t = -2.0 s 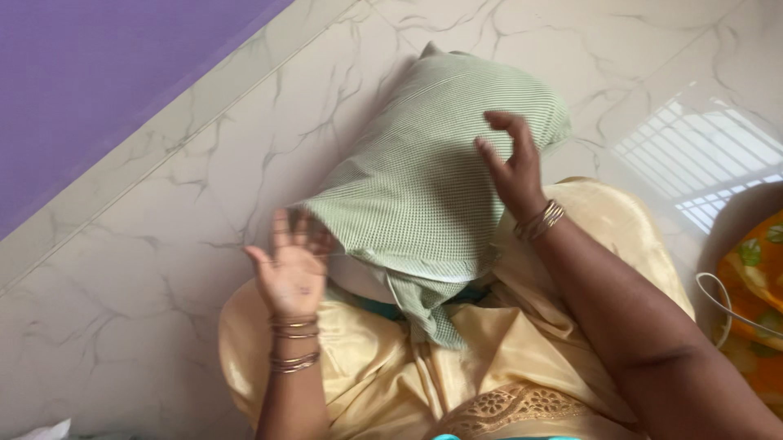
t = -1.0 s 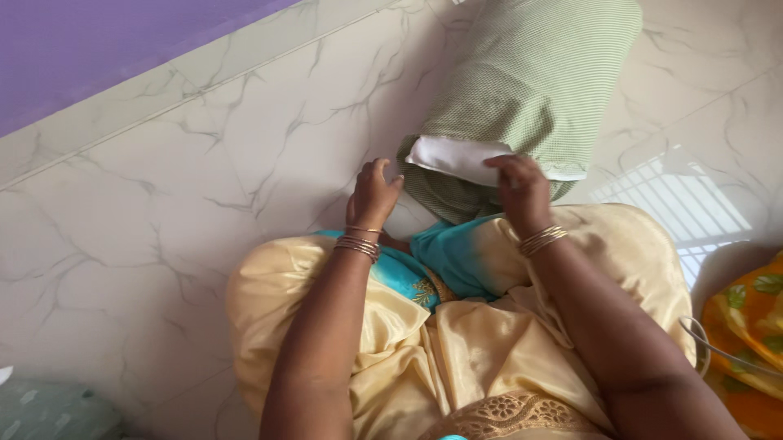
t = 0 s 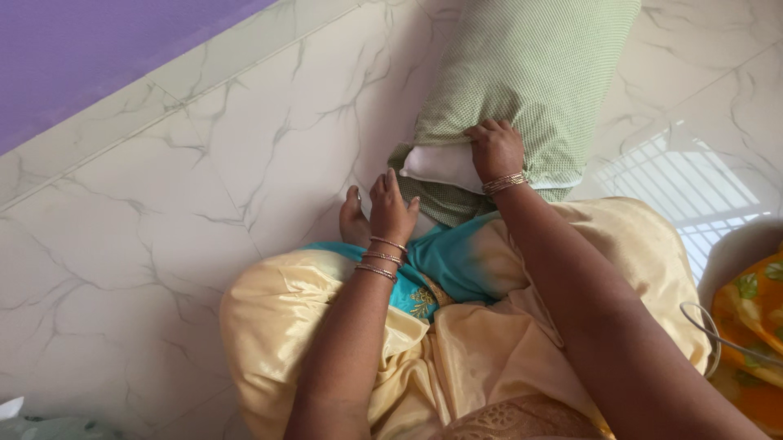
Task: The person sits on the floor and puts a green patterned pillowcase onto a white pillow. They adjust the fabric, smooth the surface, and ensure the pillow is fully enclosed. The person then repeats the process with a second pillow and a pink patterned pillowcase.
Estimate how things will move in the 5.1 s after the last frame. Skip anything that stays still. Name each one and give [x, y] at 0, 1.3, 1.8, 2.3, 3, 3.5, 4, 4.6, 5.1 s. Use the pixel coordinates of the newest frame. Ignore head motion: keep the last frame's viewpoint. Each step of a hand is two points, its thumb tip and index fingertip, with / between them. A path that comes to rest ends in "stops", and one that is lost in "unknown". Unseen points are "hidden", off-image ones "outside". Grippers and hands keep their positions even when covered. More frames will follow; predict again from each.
pillow in green checked pillowcase: [524, 88] [468, 95] [439, 106] [411, 120] [445, 133] [452, 142] [446, 148] [454, 144] [479, 157]
left hand: [418, 200]/[390, 169] [447, 209]/[433, 232] [404, 215]/[410, 206] [290, 207]/[292, 205] [423, 226]/[421, 233] [482, 280]/[476, 258] [530, 337]/[525, 303] [508, 295]/[506, 287] [424, 274]/[397, 268]
right hand: [476, 141]/[466, 127] [446, 212]/[441, 194] [421, 213]/[407, 202] [501, 165]/[498, 159] [513, 216]/[516, 209] [530, 243]/[526, 238] [559, 208]/[559, 173] [496, 266]/[479, 248] [642, 274]/[626, 254]

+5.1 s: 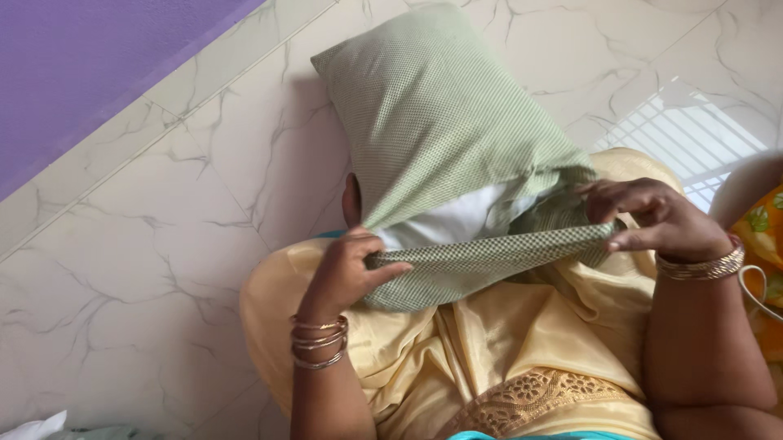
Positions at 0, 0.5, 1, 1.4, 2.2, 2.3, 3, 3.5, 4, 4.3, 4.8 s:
pillow in green checked pillowcase: [443, 147] [433, 147] [437, 157] [442, 164] [437, 155] [451, 149] [454, 128] [452, 137] [451, 130] [422, 74] [434, 109]
left hand: [402, 270]/[376, 266] [352, 228]/[347, 238] [335, 205]/[329, 222] [343, 217]/[339, 220] [412, 229]/[358, 176] [394, 195]/[345, 151] [406, 175]/[373, 144] [352, 144]/[367, 158] [357, 141]/[341, 125] [284, 136]/[255, 105] [351, 152]/[299, 145]
right hand: [612, 246]/[596, 228] [564, 163]/[566, 160] [542, 172]/[538, 162] [545, 176]/[541, 166] [498, 205]/[500, 203] [479, 225]/[483, 227] [412, 202]/[399, 170] [562, 70]/[575, 91] [561, 62]/[582, 73] [591, 34]/[603, 14] [537, 63]/[543, 50]

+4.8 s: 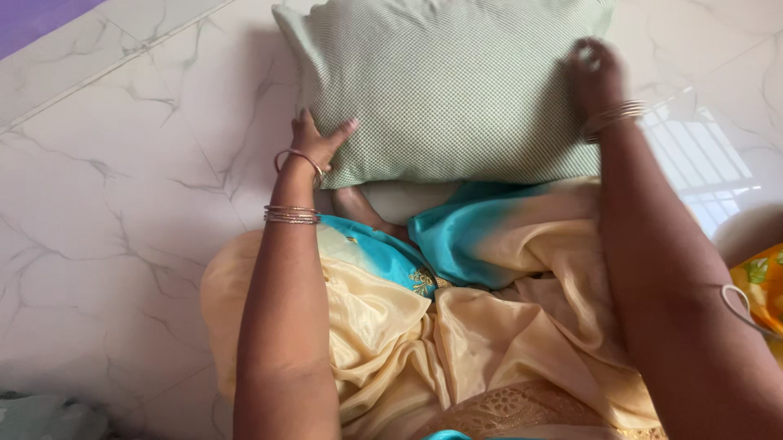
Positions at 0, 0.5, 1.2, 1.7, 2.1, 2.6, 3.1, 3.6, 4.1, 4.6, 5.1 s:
pillow in green checked pillowcase: [453, 88] [454, 94] [469, 94] [468, 87] [455, 93] [463, 100] [463, 100] [463, 100] [463, 100] [439, 98] [425, 104]
left hand: [356, 125]/[302, 109] [369, 150]/[308, 118] [381, 144]/[330, 118] [379, 157]/[331, 124] [382, 178]/[348, 153] [372, 194]/[364, 215] [382, 279]/[374, 237] [392, 246]/[378, 234] [466, 149]/[460, 139] [444, 95]/[423, 56] [338, 82]/[293, 74]
right hand: [573, 53]/[582, 39] [436, 139]/[438, 88] [678, 286]/[713, 262] [702, 256]/[715, 251] [649, 113]/[667, 108] [455, 209]/[480, 205] [468, 236]/[498, 223] [576, 180]/[597, 185] [450, 223]/[454, 221] [480, 90]/[506, 52] [515, 70]/[560, 48]

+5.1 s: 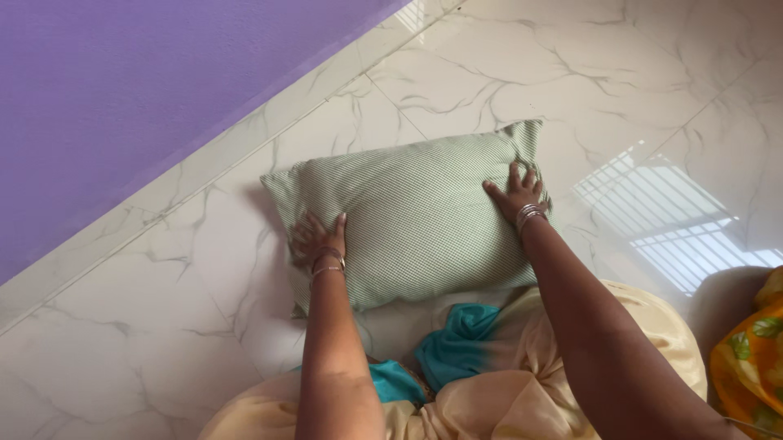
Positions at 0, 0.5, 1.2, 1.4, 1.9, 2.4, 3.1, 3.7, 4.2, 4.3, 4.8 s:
pillow in green checked pillowcase: [416, 220] [448, 227] [460, 220] [454, 219] [459, 205] [453, 204] [440, 228] [423, 225] [421, 220] [431, 222] [422, 226]
left hand: [343, 215]/[306, 213] [352, 235]/[348, 249] [299, 251]/[305, 234] [329, 245]/[325, 241] [400, 260]/[355, 256] [419, 280]/[397, 291] [352, 279]/[348, 284] [306, 269]/[299, 279] [325, 280]/[306, 276] [329, 277]/[317, 270] [320, 270]/[313, 272]
right hand: [483, 186]/[514, 163] [534, 206]/[552, 225] [619, 187]/[610, 173] [593, 180]/[597, 169] [421, 300]/[416, 255] [488, 210]/[515, 182] [480, 264]/[484, 244] [493, 249]/[525, 218] [540, 229]/[529, 231] [565, 223]/[566, 208] [535, 236]/[556, 248]

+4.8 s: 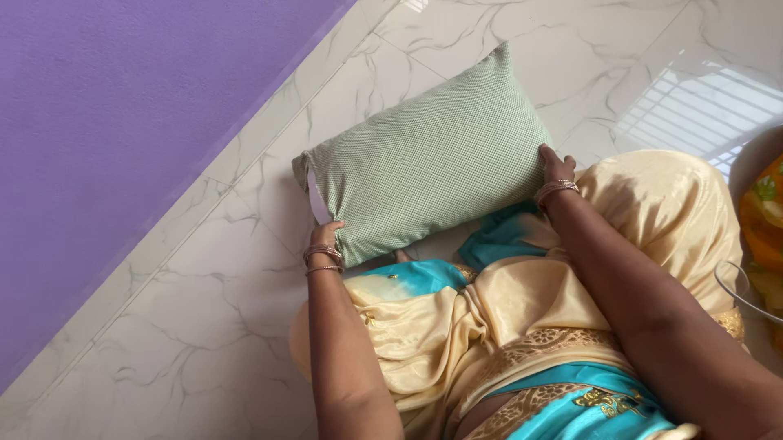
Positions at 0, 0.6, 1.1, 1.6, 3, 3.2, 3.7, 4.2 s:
pillow in green checked pillowcase: [428, 159] [448, 160] [487, 168] [481, 167] [480, 166] [488, 160] [488, 160] [498, 149]
left hand: [344, 217]/[339, 221] [343, 214]/[344, 217] [416, 243]/[408, 254] [414, 239]/[398, 251] [414, 224]/[399, 219] [430, 215]/[406, 191] [447, 232]/[435, 206] [311, 237]/[301, 236]
right hand: [543, 147]/[570, 156] [589, 117]/[586, 114] [521, 160]/[538, 131] [452, 234]/[444, 202] [468, 199]/[473, 168] [439, 250]/[433, 216] [467, 198]/[472, 167] [411, 268]/[401, 253]

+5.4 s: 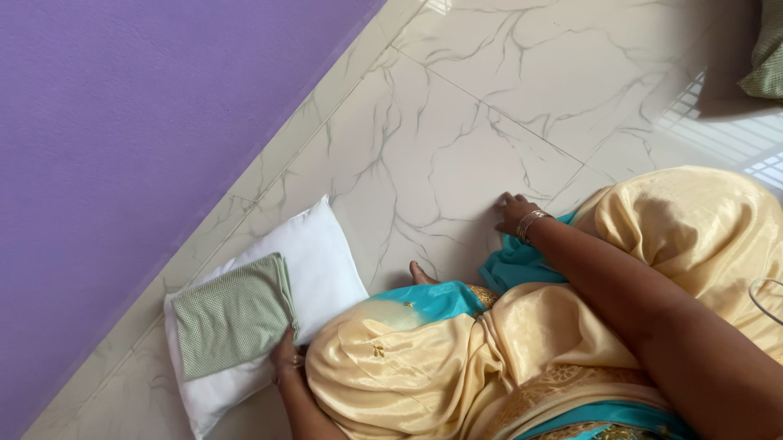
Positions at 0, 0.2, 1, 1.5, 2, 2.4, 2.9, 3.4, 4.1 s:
white pillow: [267, 312] [281, 286] [457, 143] [455, 140] [469, 160] [462, 204] [461, 202] [459, 199] [455, 198]
folded green checked pillowcase: [232, 315] [244, 274] [451, 138] [449, 133] [450, 134] [442, 177] [434, 173] [417, 181] [419, 181]
left hand: [292, 320]/[299, 342] [297, 268]/[299, 282] [427, 232]/[406, 223] [436, 245]/[407, 236] [432, 244]/[430, 242] [442, 258]/[445, 265] [432, 232]/[427, 225] [359, 233]/[363, 231] [398, 219]/[385, 213]
right hand: [496, 229]/[495, 207] [493, 229]/[493, 209] [512, 172]/[530, 166] [516, 169]/[551, 157] [532, 153]/[544, 151] [537, 171]/[541, 152] [500, 201]/[495, 183] [494, 193]/[488, 187] [476, 224]/[464, 216]

